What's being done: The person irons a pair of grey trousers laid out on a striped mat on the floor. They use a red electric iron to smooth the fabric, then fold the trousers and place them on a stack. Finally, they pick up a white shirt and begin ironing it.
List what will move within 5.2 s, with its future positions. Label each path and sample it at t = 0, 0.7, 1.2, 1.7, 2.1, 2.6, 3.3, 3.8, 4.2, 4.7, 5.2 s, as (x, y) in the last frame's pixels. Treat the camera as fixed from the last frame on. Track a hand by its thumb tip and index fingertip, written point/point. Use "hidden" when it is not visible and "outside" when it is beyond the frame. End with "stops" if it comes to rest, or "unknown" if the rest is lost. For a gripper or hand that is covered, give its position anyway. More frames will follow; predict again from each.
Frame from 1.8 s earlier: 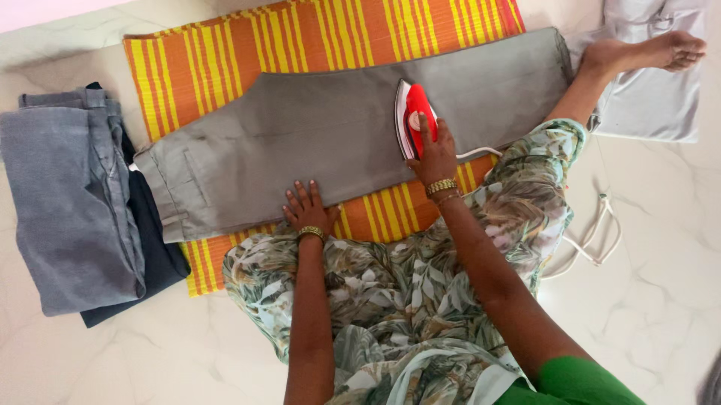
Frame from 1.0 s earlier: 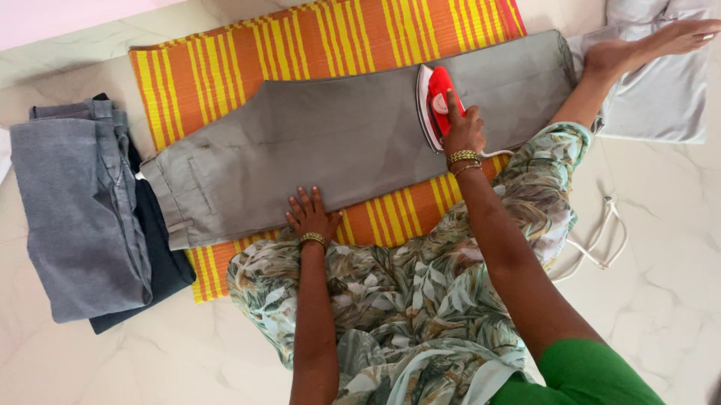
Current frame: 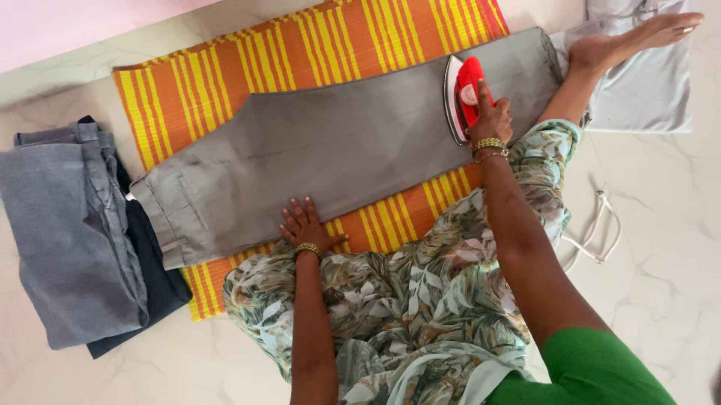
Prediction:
red electric iron: (465, 98) (481, 100) (470, 104) (449, 101) (424, 114) (401, 129) (379, 124) (361, 136) (356, 146) (331, 137) (311, 132)
left hand: (348, 236)/(306, 197) (349, 241)/(305, 196) (349, 241)/(304, 197) (349, 240)/(305, 196) (348, 241)/(304, 196) (348, 240)/(303, 195) (346, 239)/(302, 196) (342, 237)/(302, 196) (249, 218)/(209, 217) (239, 224)/(192, 210) (251, 229)/(189, 213)
right hand: (470, 135)/(483, 81) (477, 139)/(499, 86) (467, 139)/(488, 85) (448, 133)/(462, 83) (429, 146)/(435, 94) (408, 157)/(409, 110) (389, 153)/(386, 104) (377, 160)/(367, 118) (374, 176)/(361, 131) (344, 167)/(333, 118) (328, 160)/(312, 110)

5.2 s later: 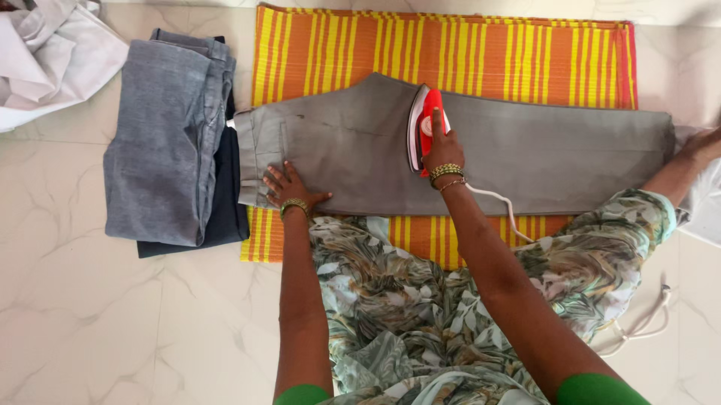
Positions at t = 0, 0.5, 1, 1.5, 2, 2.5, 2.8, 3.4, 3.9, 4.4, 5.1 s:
red electric iron: (427, 128) (407, 128) (390, 140) (386, 168) (396, 150) (436, 146) (454, 160) (483, 164) (502, 163) (516, 146) (516, 146)
left hand: (331, 196)/(282, 161) (332, 198)/(282, 162) (333, 197)/(283, 163) (330, 193)/(283, 163) (330, 193)/(283, 163) (330, 194)/(283, 162) (329, 195)/(283, 163) (327, 197)/(281, 165) (327, 196)/(281, 164) (321, 190)/(278, 167) (364, 194)/(351, 168)
right hand: (430, 159)/(438, 108) (413, 155)/(414, 107) (399, 166)/(394, 123) (398, 195)/(390, 152) (402, 180)/(400, 135) (436, 180)/(447, 128) (456, 195)/(468, 144) (485, 196)/(504, 145) (500, 196)/(527, 145) (548, 163)/(567, 155) (565, 244)/(574, 239)

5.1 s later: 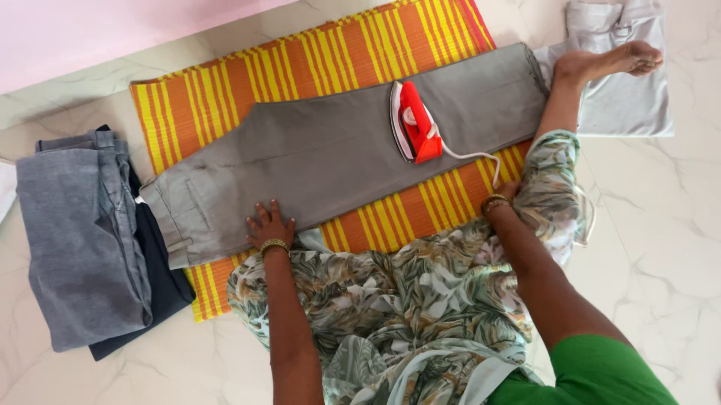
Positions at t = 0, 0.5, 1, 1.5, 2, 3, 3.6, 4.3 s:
red electric iron: (415, 123) (409, 125) (419, 128) (449, 124) (471, 114) (484, 97) (458, 107) (425, 122)
left hand: (294, 220)/(272, 200) (306, 222)/(271, 201) (312, 233)/(276, 199) stops
right hand: (491, 197)/(498, 189) (414, 147)/(427, 103) (435, 153)/(429, 116) (464, 148)/(462, 111) (486, 140)/(486, 98) (482, 128)/(506, 80) (461, 131)/(478, 89) (427, 148)/(441, 109)

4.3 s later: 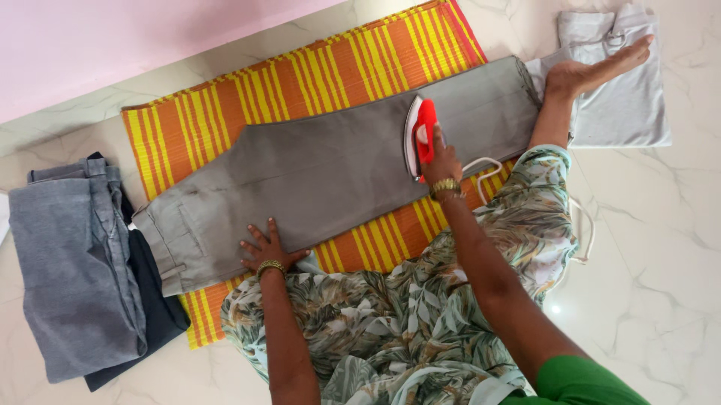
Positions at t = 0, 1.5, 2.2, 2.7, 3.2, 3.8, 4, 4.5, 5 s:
red electric iron: (422, 136) (359, 161) (330, 161) (318, 169) (307, 174) (294, 173) (290, 169) (300, 214) (301, 211)
left hand: (310, 254)/(269, 218) (299, 244)/(268, 221) (250, 259)/(197, 251) (250, 255)/(187, 248) stops
right hand: (424, 164)/(438, 125) (364, 192)/(370, 150) (335, 196)/(339, 149) (324, 203)/(326, 157) (319, 211)/(316, 164) (312, 205)/(300, 160) (309, 197)/(296, 155) (318, 249)/(307, 204) (317, 235)/(300, 200)

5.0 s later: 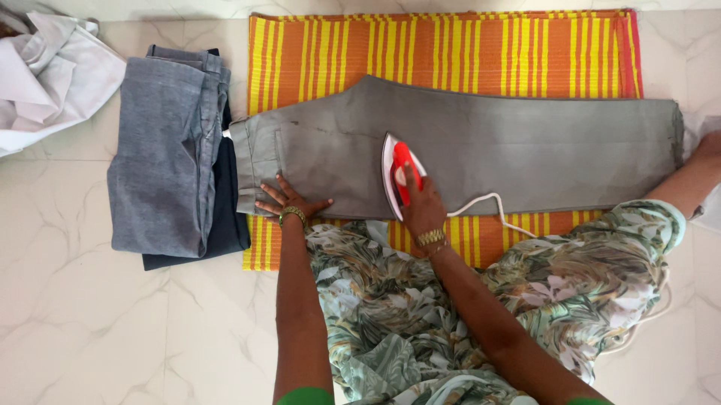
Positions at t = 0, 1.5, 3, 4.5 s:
red electric iron: (402, 174) (484, 141) (566, 149) (620, 153)
right hand: (407, 204)/(408, 163) (479, 174)/(497, 125) (558, 181)/(591, 130) (600, 182)/(654, 134)

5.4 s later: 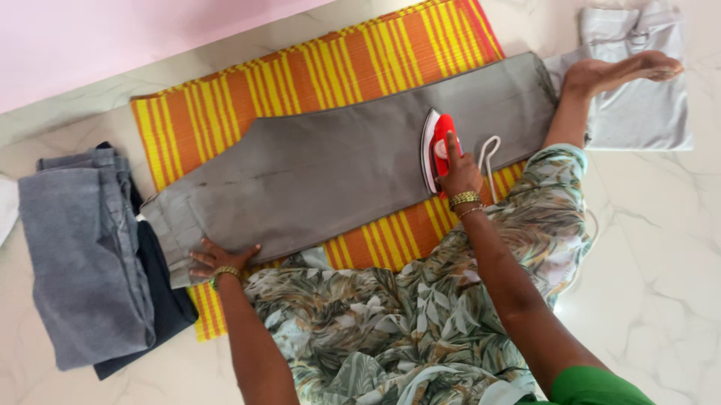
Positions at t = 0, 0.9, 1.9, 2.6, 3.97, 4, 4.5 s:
red electric iron: (440, 151) (377, 166) (337, 164) (318, 178) (330, 189) (332, 189) (358, 176)
left hand: (260, 246)/(199, 239) (201, 250)/(212, 261) (221, 242)/(223, 254) (213, 241)/(230, 256) stops
right hand: (438, 182)/(451, 131) (380, 197)/(383, 148) (346, 192)/(338, 144) (330, 207)/(316, 162) (342, 218)/(329, 172) (345, 221)/(333, 174) (367, 207)/(361, 156)

